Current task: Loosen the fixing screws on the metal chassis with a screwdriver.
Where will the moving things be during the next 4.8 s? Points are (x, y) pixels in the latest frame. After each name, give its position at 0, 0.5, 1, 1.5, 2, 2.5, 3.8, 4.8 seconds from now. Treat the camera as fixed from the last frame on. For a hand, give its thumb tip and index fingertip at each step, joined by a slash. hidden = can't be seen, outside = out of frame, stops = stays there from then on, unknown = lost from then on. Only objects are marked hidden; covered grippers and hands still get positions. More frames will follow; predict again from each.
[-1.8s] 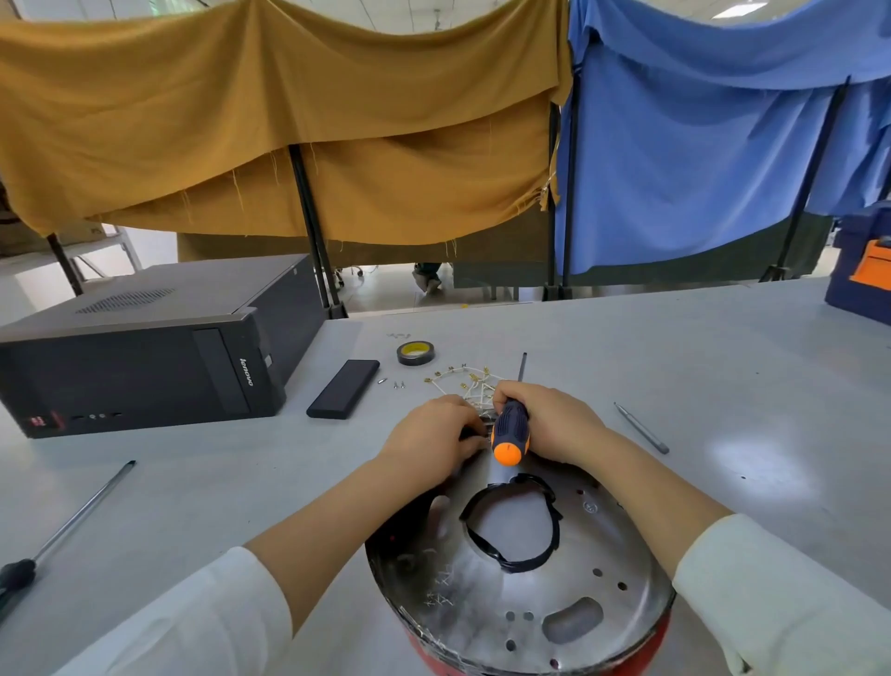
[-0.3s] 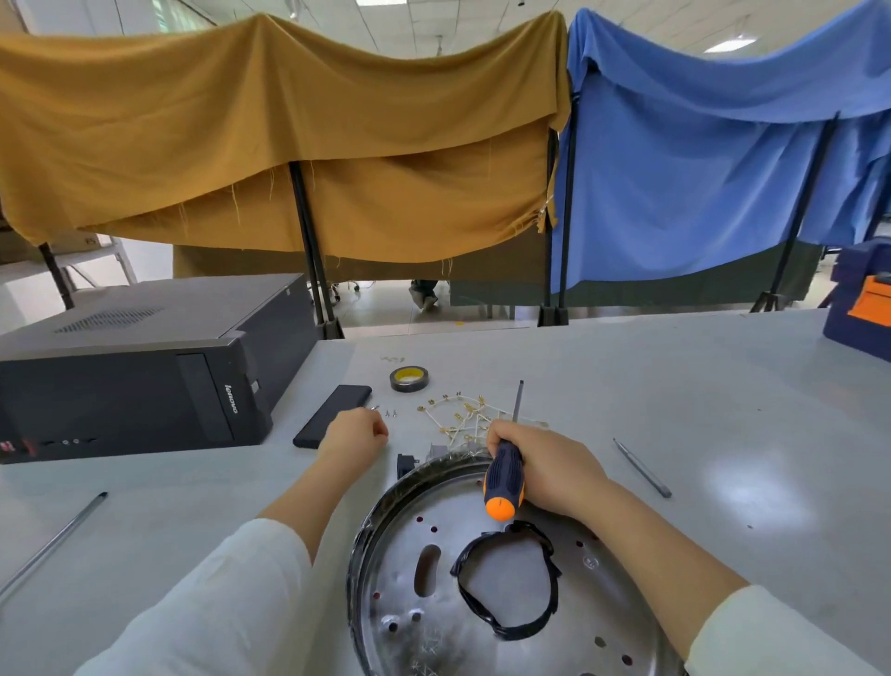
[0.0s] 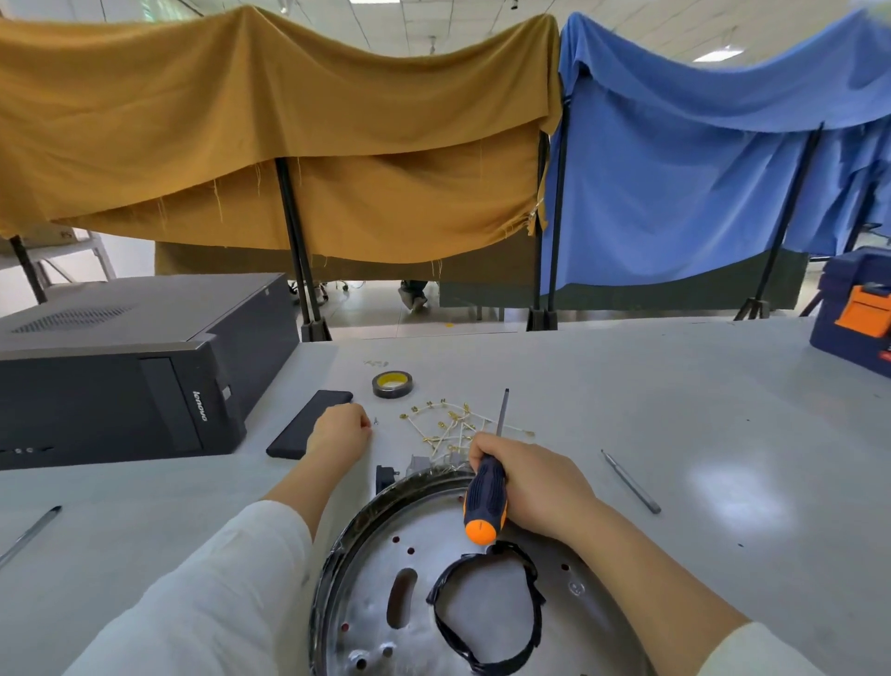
navy and orange screwdriver: (489, 491) (488, 475) (548, 449) (540, 465) (512, 494) (517, 414) (575, 368) (566, 369)
round metal chassis plate: (484, 602) (493, 614) (498, 574) (492, 596) (503, 642) (484, 626) (480, 615) (478, 616)
left hand: (359, 424)/(365, 430) (432, 419)/(429, 414) (377, 504)/(408, 454) (347, 542)/(361, 451) (415, 497)/(414, 430) (476, 529)/(444, 480) (469, 508)/(443, 449) (470, 508)/(442, 451)
right hand: (492, 484)/(478, 472) (491, 481)/(474, 468) (547, 463)/(542, 451) (554, 471)/(537, 452) (520, 495)/(496, 486) (477, 416)/(485, 406) (536, 347)/(537, 399) (527, 345)/(523, 394)

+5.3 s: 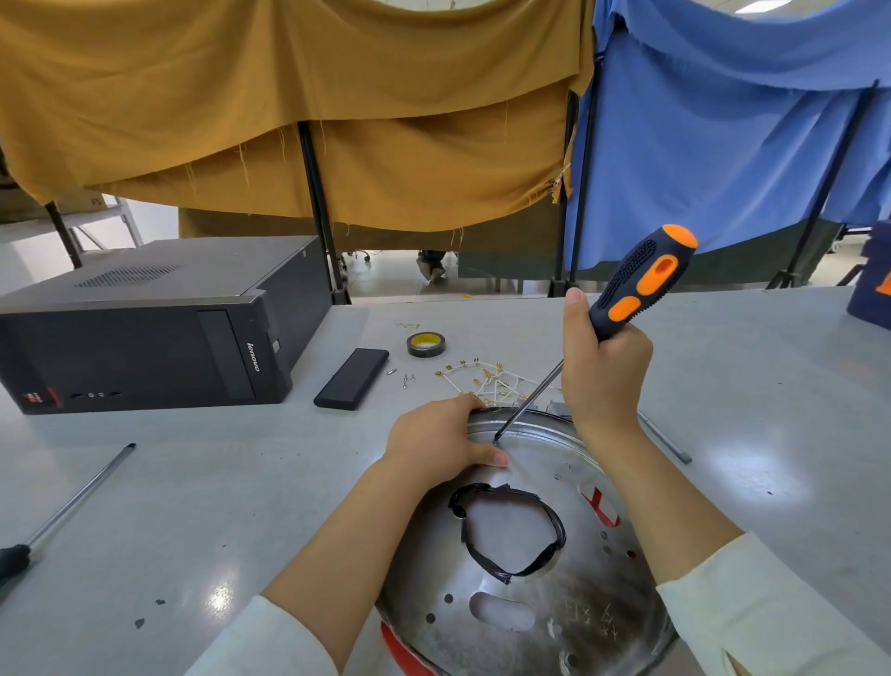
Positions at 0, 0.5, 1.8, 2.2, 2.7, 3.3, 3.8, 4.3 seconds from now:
navy and orange screwdriver: (610, 315) (589, 305) (537, 275) (564, 286) (528, 284) (511, 280) (514, 274) (505, 281)
right hand: (569, 296)/(568, 341) (554, 289)/(558, 342) (519, 264)/(530, 316) (540, 287)/(542, 322) (501, 278)/(509, 323) (462, 280)/(506, 290) (477, 253)/(489, 255) (463, 265)/(481, 282)

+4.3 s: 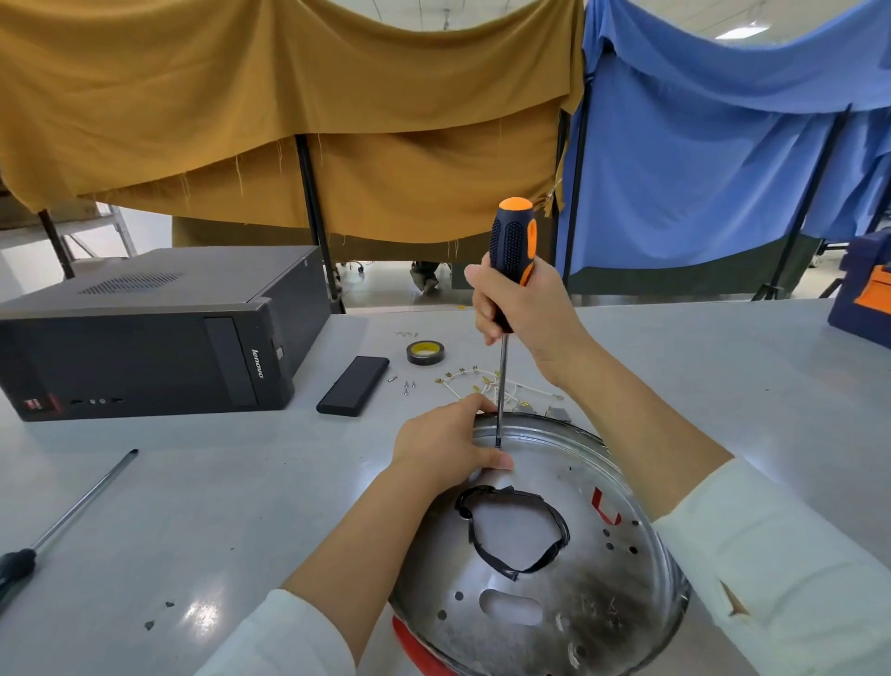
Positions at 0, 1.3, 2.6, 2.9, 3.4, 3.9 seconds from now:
navy and orange screwdriver: (508, 289) (530, 285) (498, 293) (497, 290) (538, 282) (545, 279)
red plastic ring base: (416, 650) (404, 637) (418, 649) (406, 633) stops
right hand: (468, 274)/(485, 289) (500, 263)/(529, 257) (449, 278)/(479, 285) (466, 270)/(487, 276) (500, 264)/(524, 261) (501, 256)/(532, 258)

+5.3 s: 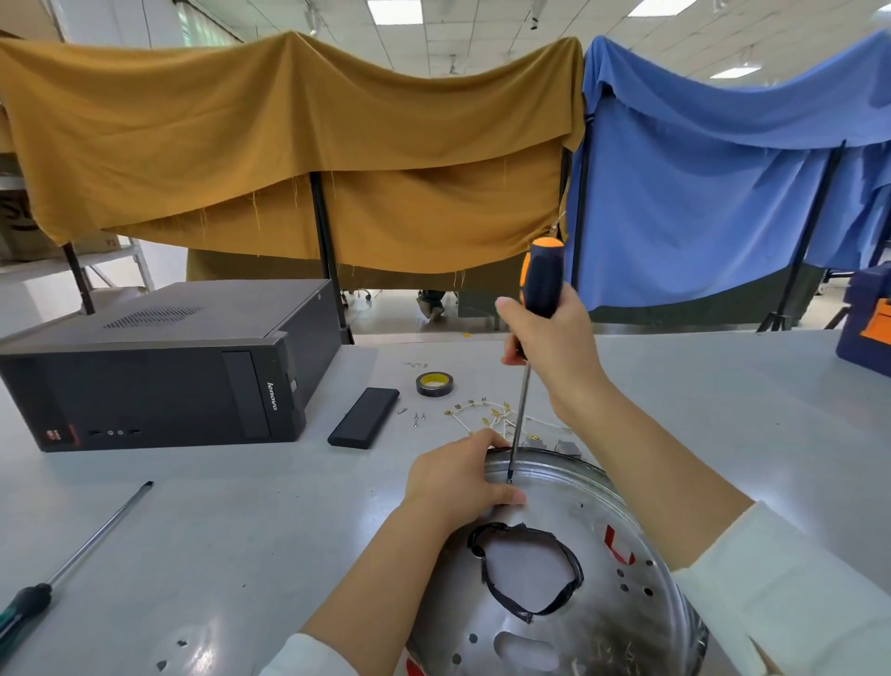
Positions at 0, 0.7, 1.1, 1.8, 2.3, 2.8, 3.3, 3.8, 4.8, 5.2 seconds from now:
navy and orange screwdriver: (536, 321) (544, 324) (523, 332) (523, 329) (522, 327) (521, 326) (510, 322) (514, 323) (529, 316) (531, 330)
left hand: (530, 488)/(503, 436) (529, 487)/(502, 436) (528, 486)/(502, 436) (530, 488)/(504, 437) (531, 488)/(504, 436) (529, 490)/(502, 458) (521, 480)/(505, 463) (496, 462)/(504, 461) (509, 463)/(499, 468) (508, 463)/(500, 467)
right hand: (501, 304)/(522, 305) (499, 289)/(529, 303) (500, 302)/(513, 304) (544, 285)/(502, 300) (522, 292)/(508, 298) (516, 298)/(504, 303) (501, 311)/(503, 314) (495, 329)/(503, 327) (520, 321)/(505, 327) (498, 341)/(525, 353)

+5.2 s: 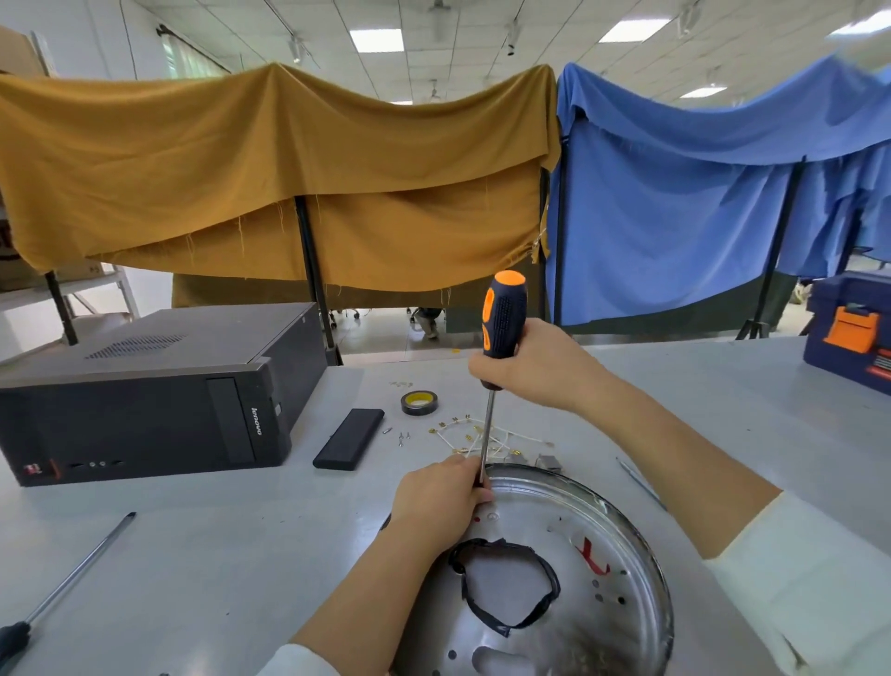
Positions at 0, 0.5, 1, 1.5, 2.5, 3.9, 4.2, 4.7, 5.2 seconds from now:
navy and orange screwdriver: (498, 351) (592, 400) (635, 521) (576, 442) (576, 442) (576, 442) (590, 460) (613, 491) (635, 520)
round metal chassis plate: (523, 591) (520, 591) (516, 598) (519, 605) (512, 616) (573, 497) (598, 553) (601, 581) (540, 615)
red plastic ring base: hidden outside outside outside (592, 558) (508, 629) (367, 624) (375, 659) (375, 659)
left hand: (489, 479)/(481, 483) (487, 478)/(483, 486) (488, 478)/(482, 486) (489, 473)/(486, 479) (413, 438)/(413, 439) (415, 523)/(435, 507) (323, 513)/(351, 500) (471, 446)/(472, 462) (446, 485)/(460, 503)
right hand: (471, 362)/(496, 372) (567, 416)/(558, 402) (647, 527)/(603, 504) (484, 497)/(481, 452) (476, 495)/(478, 469) (602, 444)/(610, 466) (608, 488)/(624, 512) (597, 467)/(615, 490) (608, 526)/(644, 522)

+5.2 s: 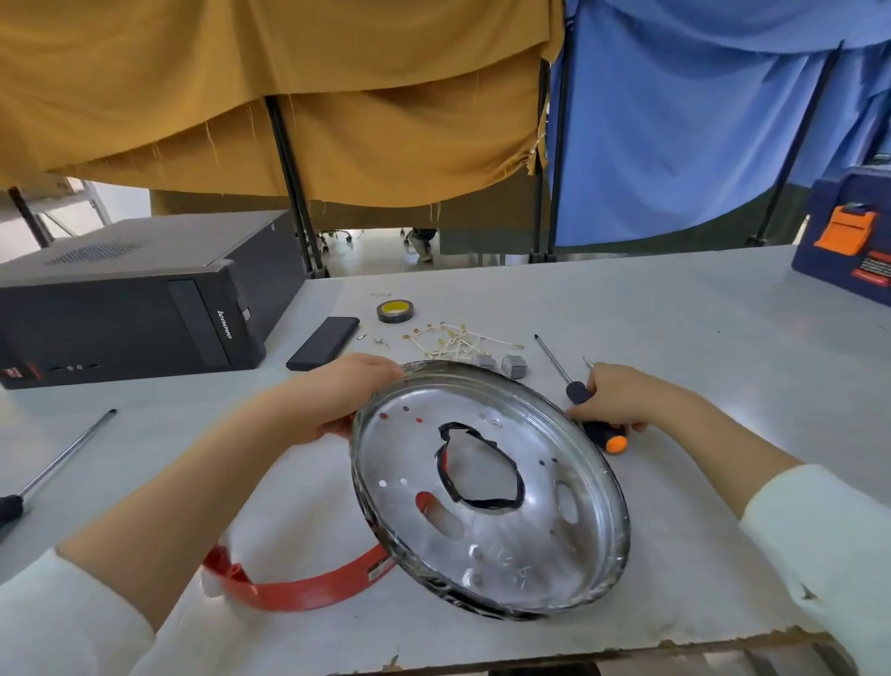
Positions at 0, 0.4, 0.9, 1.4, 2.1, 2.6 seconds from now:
navy and orange screwdriver: (589, 408) (649, 370) (652, 382) stops
round metal chassis plate: (487, 485) (538, 470) (593, 489) (581, 483) (556, 452) (560, 445)
red plastic ring base: (313, 523) (313, 523) (313, 523) (309, 494) (320, 467) (323, 458)
left hand: (403, 375)/(416, 391) (442, 365)/(459, 379) (488, 373)/(492, 371) (438, 419)/(412, 388) (448, 420)/(423, 385) (453, 424)/(432, 390)
right hand: (565, 415)/(599, 411) (640, 380)/(658, 378) (546, 363)/(538, 360) (544, 386)/(540, 385) (517, 407)/(516, 386) (504, 442)/(511, 410)

